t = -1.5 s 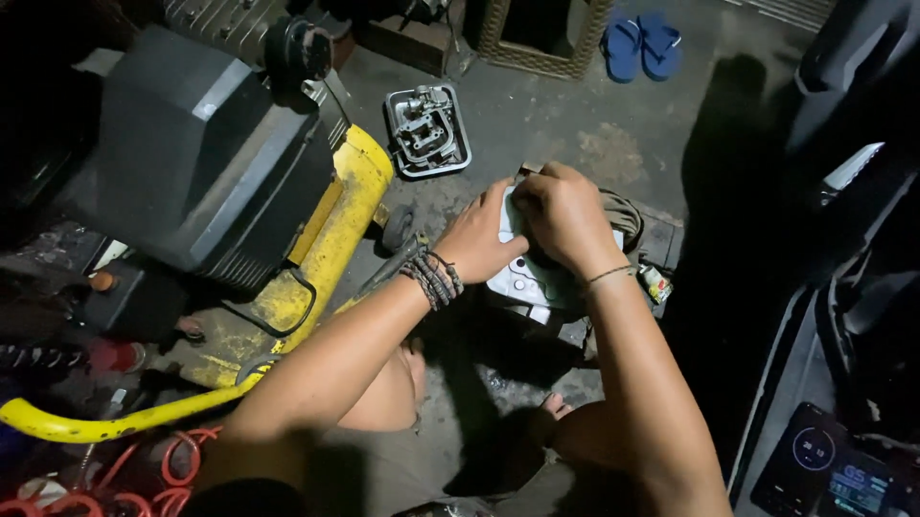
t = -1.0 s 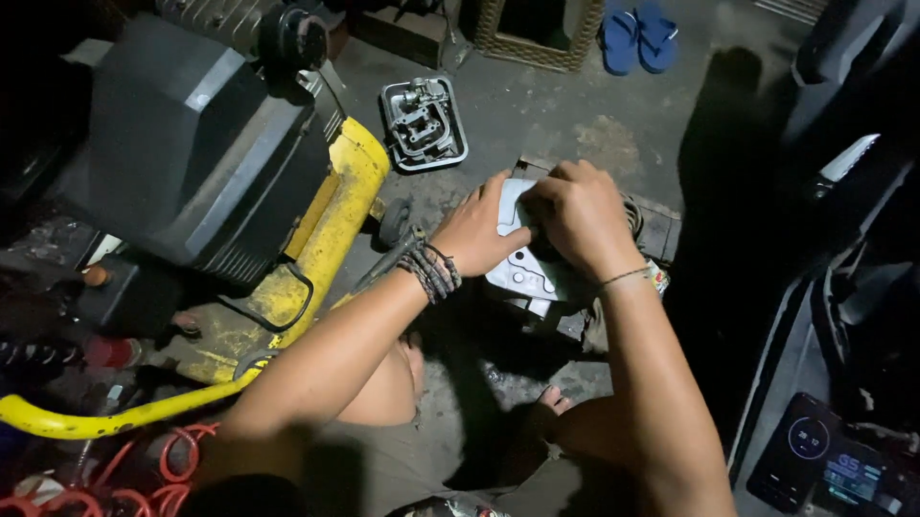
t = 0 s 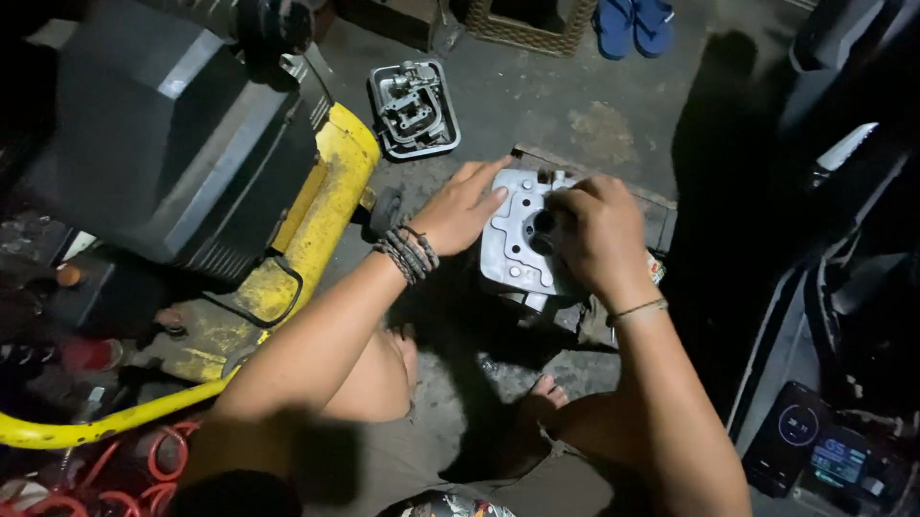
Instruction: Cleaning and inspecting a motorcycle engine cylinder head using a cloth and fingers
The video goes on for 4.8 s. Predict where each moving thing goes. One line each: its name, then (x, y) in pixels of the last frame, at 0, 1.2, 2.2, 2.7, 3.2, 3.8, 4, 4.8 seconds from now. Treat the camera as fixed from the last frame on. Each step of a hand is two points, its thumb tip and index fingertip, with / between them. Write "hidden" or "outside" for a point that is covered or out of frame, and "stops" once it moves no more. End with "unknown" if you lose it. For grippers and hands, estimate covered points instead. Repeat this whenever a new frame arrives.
olive-grey cloth: (582, 266) (609, 236) (609, 238) (606, 240) (606, 234) (596, 247) (605, 276) (600, 294)
left hand: (506, 190)/(506, 163) (497, 190)/(498, 179) (512, 190)/(491, 180) (503, 189)/(493, 176) (502, 187)/(497, 178) stops
right hand: (558, 218)/(555, 204) (550, 210)/(545, 209) (521, 226)/(521, 227) (540, 210)/(536, 206) (529, 207)/(526, 199) (516, 273)/(513, 266) (580, 276)/(568, 263) (586, 278)/(578, 268)

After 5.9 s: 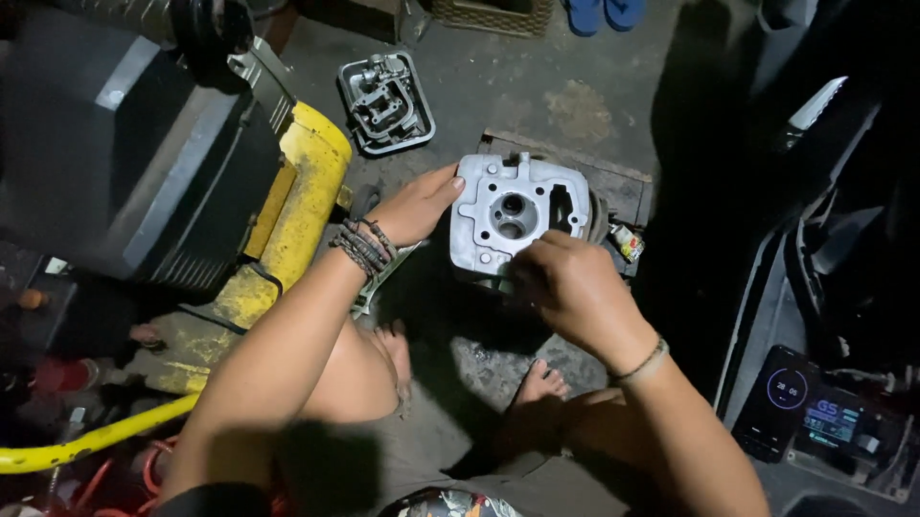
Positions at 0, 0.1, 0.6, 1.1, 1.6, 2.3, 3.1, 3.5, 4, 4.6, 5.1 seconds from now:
olive-grey cloth: (575, 266) (591, 271) (588, 272) (571, 274) (575, 269) (546, 275) (571, 250) (576, 256) (604, 249) (624, 261) (703, 228)
left hand: (467, 176)/(463, 163) (468, 173)/(463, 163) (461, 173)/(465, 162) (461, 159)/(476, 162) (456, 158)/(473, 161) (463, 158)/(469, 155) (451, 175)/(454, 136) (551, 238)/(536, 220) (589, 239)/(583, 228) (629, 217)/(630, 211) (587, 175)/(579, 149)
right hand: (524, 279)/(518, 266) (507, 278)/(505, 268) (487, 270)/(489, 266) (451, 269)/(459, 272) (449, 227)/(457, 229) (491, 258)/(480, 246) (564, 193)/(559, 183) (585, 190)/(582, 179) (635, 201)/(635, 188) (604, 262)/(603, 262) (659, 258)/(659, 264)

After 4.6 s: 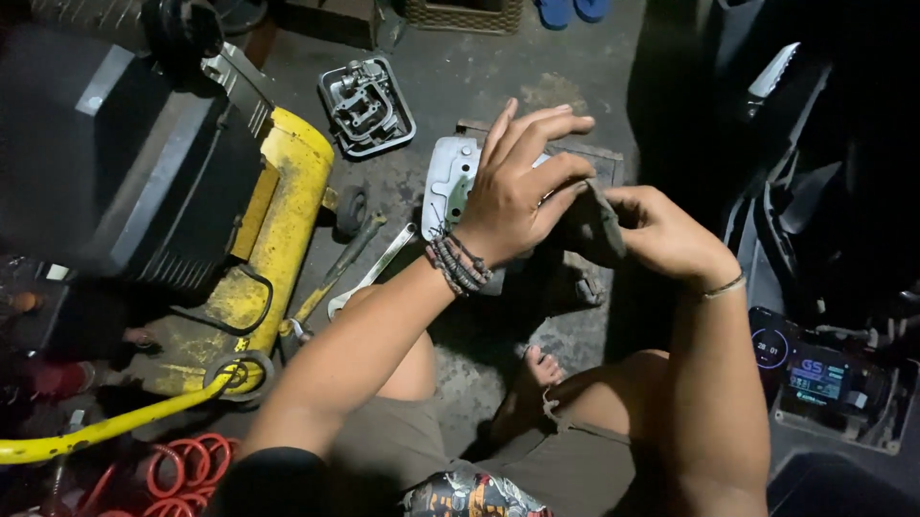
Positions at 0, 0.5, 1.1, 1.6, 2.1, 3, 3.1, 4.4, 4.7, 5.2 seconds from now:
olive-grey cloth: (592, 227) (668, 193) (623, 239) (526, 217) (504, 201) (504, 195) (508, 188) (503, 186) (500, 182) (510, 195)
left hand: (589, 181)/(589, 174) (547, 144)/(538, 121) (440, 153)/(433, 121) (443, 151)/(441, 146) (440, 149)/(443, 148) (428, 144)/(448, 141) (431, 141)/(445, 136) (441, 152)/(448, 150) (435, 153)/(440, 157) (443, 150)/(447, 151)
right hand: (576, 232)/(576, 233) (630, 225)/(631, 232) (587, 282)/(570, 263) (516, 271)/(517, 229) (466, 255)/(457, 206) (437, 247)/(434, 184) (434, 241)/(436, 178) (414, 242)/(445, 194) (465, 207)/(491, 148) (438, 312)/(464, 239)

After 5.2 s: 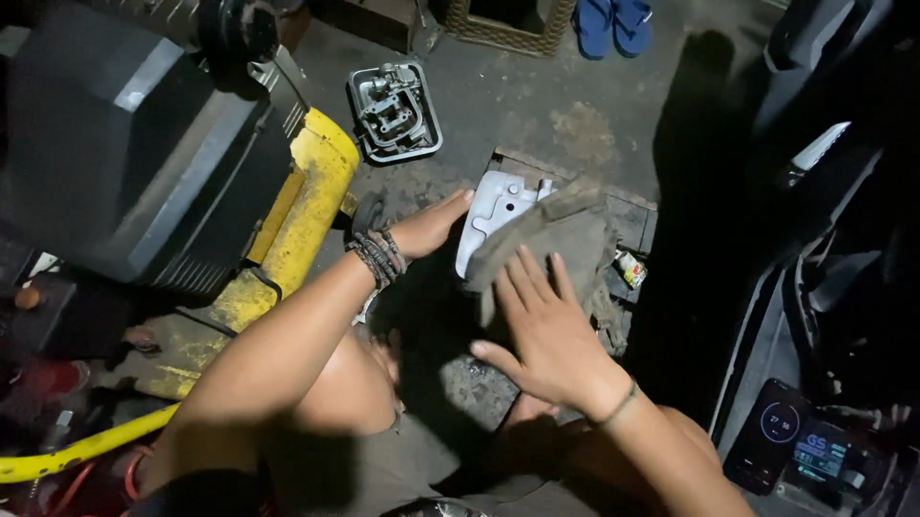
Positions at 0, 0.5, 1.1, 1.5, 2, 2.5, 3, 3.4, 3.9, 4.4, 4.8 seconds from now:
olive-grey cloth: (553, 244) (560, 235) (553, 232) (553, 233) (556, 236) (546, 232) (553, 231) (555, 232) (563, 237) (633, 242) (634, 219)
left hand: (485, 183)/(484, 180) (482, 190)/(469, 186) (482, 183)/(463, 185) (495, 185)/(476, 186) (490, 188)/(473, 188) (487, 187)/(473, 189) (479, 189)/(472, 189) (469, 193)/(474, 196) (476, 195)/(470, 198) (479, 183)/(477, 161) (493, 183)/(497, 164)
right hand: (465, 356)/(497, 279) (472, 338)/(503, 264) (472, 314)/(505, 249) (472, 312)/(501, 246) (471, 329)/(495, 263) (510, 273)/(536, 210) (506, 284)/(531, 231) (531, 256)/(564, 203) (542, 264)/(578, 209) (692, 212)/(679, 215) (688, 214)/(654, 197)

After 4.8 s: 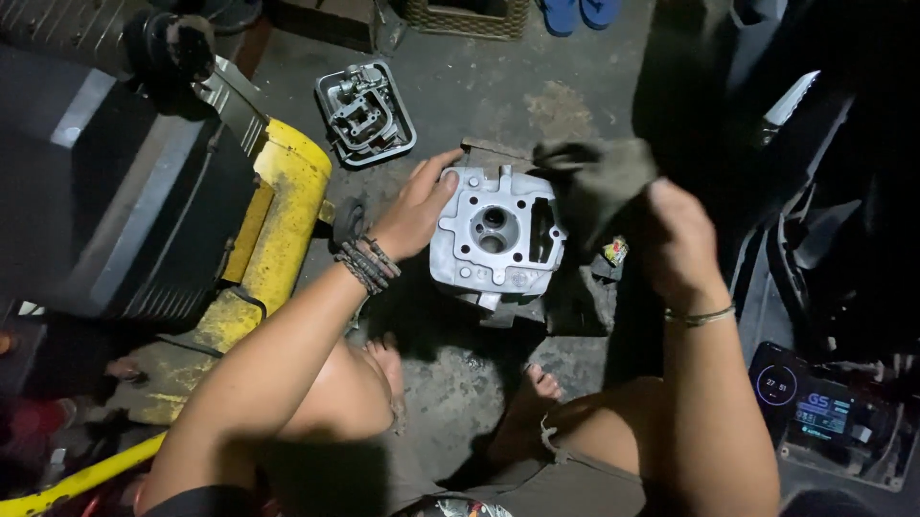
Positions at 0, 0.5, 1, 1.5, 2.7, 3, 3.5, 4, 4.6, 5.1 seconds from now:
olive-grey cloth: (601, 194) (558, 195) (569, 198) (567, 191) (560, 191) (592, 204) (578, 211) (591, 229) (595, 230) (583, 235)
left hand: (455, 174)/(461, 153) (457, 173)/(460, 157) (462, 171)/(461, 158) (463, 173)/(460, 158) (458, 172)/(458, 159) (455, 170)/(460, 159) (458, 168)/(456, 164) (461, 170)/(443, 172) (462, 171)/(442, 171) (463, 171)/(451, 151)
right hand: (654, 183)/(619, 169) (578, 224)/(565, 203) (569, 221)/(563, 197) (582, 225)/(558, 209) (582, 211)/(566, 195) (628, 207)/(610, 184) (573, 248)/(561, 201) (607, 260)/(589, 253) (610, 248)/(594, 237) (589, 248)/(581, 230)

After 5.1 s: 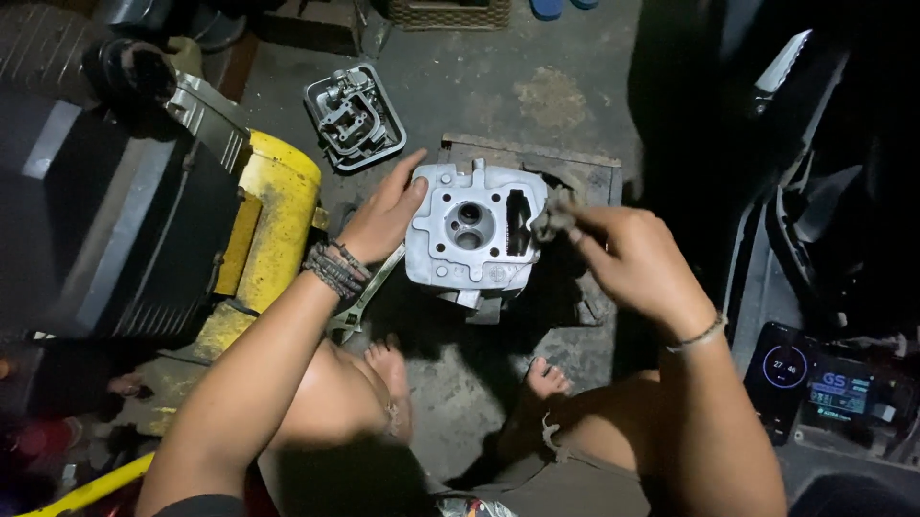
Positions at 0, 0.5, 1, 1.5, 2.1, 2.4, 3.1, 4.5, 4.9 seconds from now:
silver engine cylinder head: (473, 228) (473, 229) (462, 231) (452, 232) (462, 232) (466, 233) (473, 232) (481, 227) (480, 216)
olive-grey cloth: (558, 227) (548, 205) (540, 203) (538, 213) (545, 213) (549, 212) (550, 201) (562, 251) (553, 242)
left hand: (430, 172)/(423, 151) (444, 173)/(439, 161) (425, 169)/(432, 158) (420, 166)/(433, 155) (434, 173)/(444, 158) (438, 173)/(446, 158) (431, 180)/(435, 165) (456, 290)/(454, 158) (471, 283)/(455, 154)
right hand: (564, 240)/(557, 222) (548, 211)/(547, 178) (537, 210)/(538, 172) (533, 227)/(531, 180) (546, 216)/(542, 182) (552, 214)/(545, 184) (548, 197)/(542, 172) (579, 194)/(572, 175) (489, 249)/(543, 174)

